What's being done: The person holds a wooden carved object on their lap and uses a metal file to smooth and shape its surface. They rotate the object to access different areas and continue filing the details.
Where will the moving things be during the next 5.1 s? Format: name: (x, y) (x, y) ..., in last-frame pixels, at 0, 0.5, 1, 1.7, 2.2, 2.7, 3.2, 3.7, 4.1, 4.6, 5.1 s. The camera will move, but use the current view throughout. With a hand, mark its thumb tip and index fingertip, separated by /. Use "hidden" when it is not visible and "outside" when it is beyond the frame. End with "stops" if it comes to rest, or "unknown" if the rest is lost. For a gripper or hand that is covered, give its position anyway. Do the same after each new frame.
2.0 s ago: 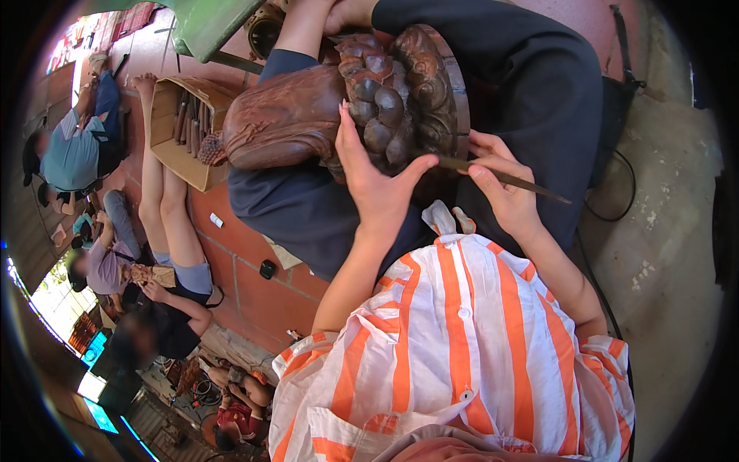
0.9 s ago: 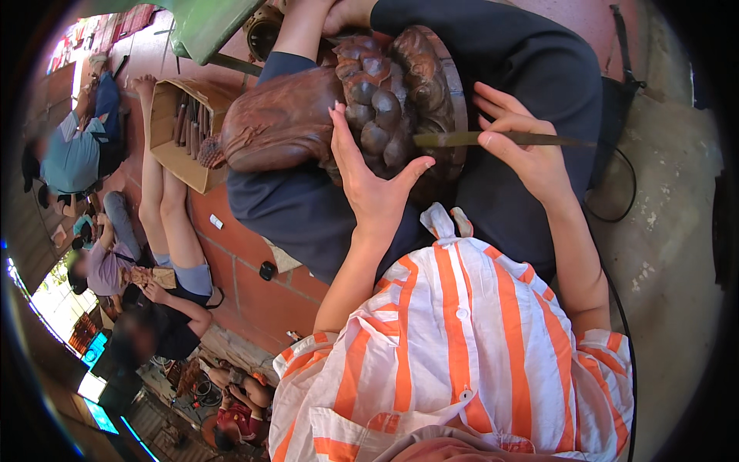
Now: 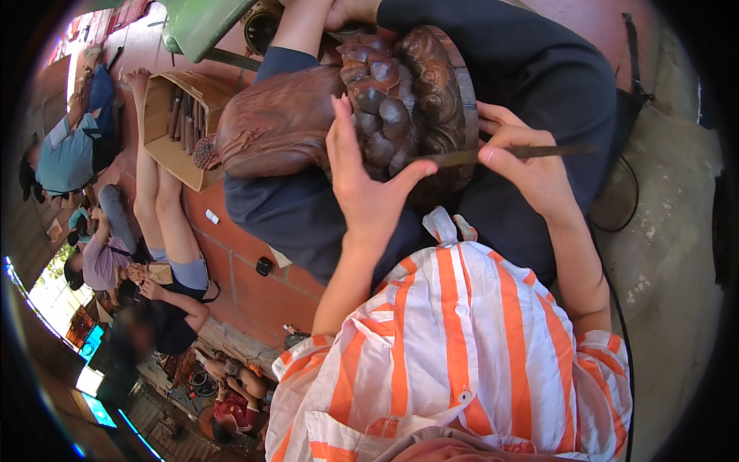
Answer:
flat metal file: (503, 154) (491, 157) (507, 141) (504, 145) (505, 140) (498, 150) (508, 121) (500, 128) (498, 128) (492, 115) (500, 170)
left hand: (433, 163)/(336, 97) (435, 170)/(335, 103) (431, 154)/(348, 96) (435, 156)/(345, 95) (427, 155)/(341, 100) (428, 165)/(339, 101) (433, 145)/(341, 89) (427, 153)/(340, 94) (430, 157)/(338, 94) (428, 150)/(335, 91) (425, 186)/(325, 118)
right hand: (483, 155)/(478, 155) (474, 160)/(474, 162) (482, 141)/(479, 144) (480, 144)/(477, 147) (481, 144)/(475, 142) (472, 149)/(476, 154) (473, 127)/(476, 132) (473, 131)/(480, 142) (473, 128)/(479, 138) (468, 116)/(473, 125) (492, 163)/(480, 169)

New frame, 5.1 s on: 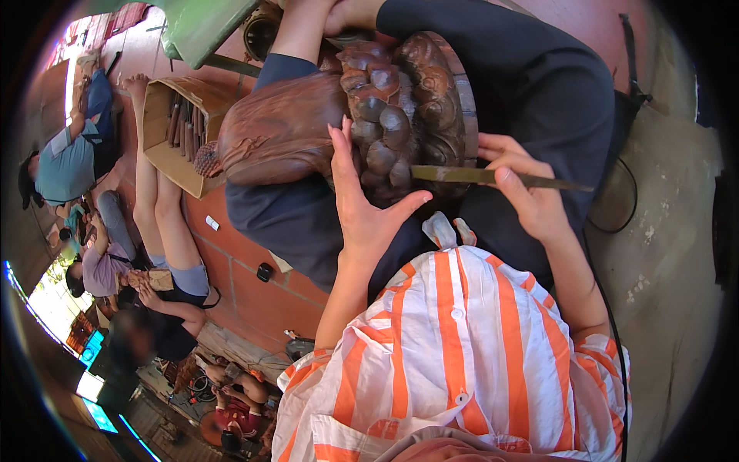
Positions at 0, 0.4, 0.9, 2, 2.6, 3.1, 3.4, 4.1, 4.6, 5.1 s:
carved wooden statue: (344, 119) (351, 119) (347, 116) (343, 118) (338, 122) (334, 122) (333, 121) (328, 115) (329, 121) (333, 118)
flat metal file: (501, 178) (489, 194) (496, 181) (498, 168) (497, 162) (510, 152) (511, 142) (472, 92) (455, 110) (458, 85)
left hand: (428, 194)/(329, 127) (430, 188)/(331, 124) (434, 173)/(335, 115) (426, 168)/(339, 107) (409, 159)/(337, 106) (400, 175)/(342, 108) (406, 162)/(345, 109) (409, 154)/(353, 96) (387, 183)/(350, 115) (219, 131)/(221, 128)
right hand: (494, 171)/(482, 177) (474, 193)/(467, 190) (481, 180)/(473, 177) (485, 167)/(474, 164) (491, 154)/(475, 154) (525, 141)/(491, 142) (531, 132)/(496, 132) (480, 81)/(446, 72) (452, 108)/(435, 89) (452, 73)/(436, 63)

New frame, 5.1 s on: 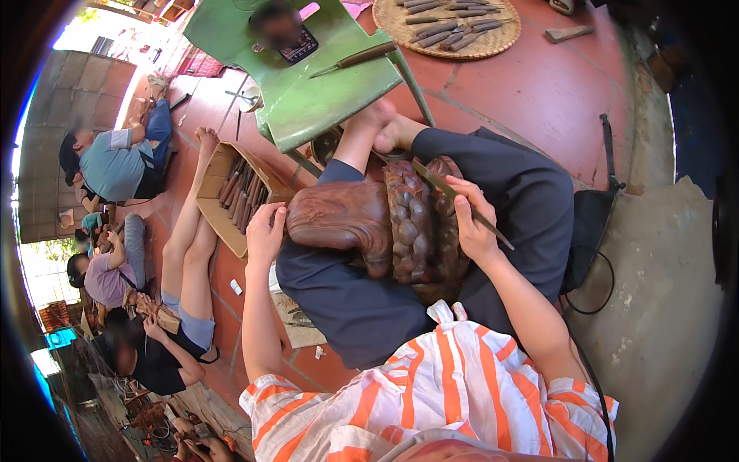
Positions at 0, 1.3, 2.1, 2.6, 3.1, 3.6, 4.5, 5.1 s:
carved wooden statue: (375, 219) (388, 227) (382, 222) (383, 223) (384, 224) (382, 223) (392, 223) (393, 221)
flat metal file: (463, 203) (503, 205) (501, 247) (500, 246) (499, 245) (499, 245) (477, 281) (473, 289)
left hand: (282, 207)/(282, 206) (326, 215)/(317, 194) (420, 248)/(405, 204) (420, 253)/(409, 207) (421, 252)/(406, 205) (418, 250)/(404, 205) (437, 266)/(386, 198) (435, 267)/(390, 199)
right hand: (459, 195)/(450, 187) (518, 198)/(492, 201) (512, 240)/(490, 237) (511, 237)/(488, 235) (511, 238)/(488, 236) (510, 237)/(487, 237) (474, 278)/(464, 277) (471, 286)/(458, 286)

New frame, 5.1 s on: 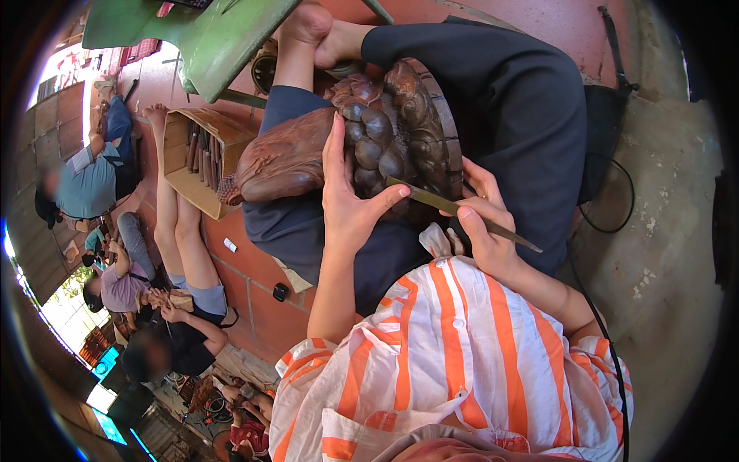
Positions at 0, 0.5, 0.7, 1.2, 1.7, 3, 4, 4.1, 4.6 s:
flat metal file: (464, 213) (476, 209) (466, 210) (472, 203) (476, 206) (477, 198) (469, 199) (484, 195) (480, 189)
left hand: (411, 190)/(338, 117) (415, 182)/(341, 116) (411, 188)/(341, 119) (416, 183)/(346, 116) (417, 182)/(349, 116) (421, 179)/(366, 116) (417, 184)/(349, 114) (423, 175)/(356, 112) (421, 178)/(343, 112)
right hand: (460, 210)/(445, 210) (474, 204)/(454, 202) (464, 208)/(448, 205) (471, 201)/(453, 200) (474, 205)/(455, 198) (475, 195)/(454, 190) (469, 198)/(453, 195) (477, 192)/(457, 193) (479, 183)/(460, 181)

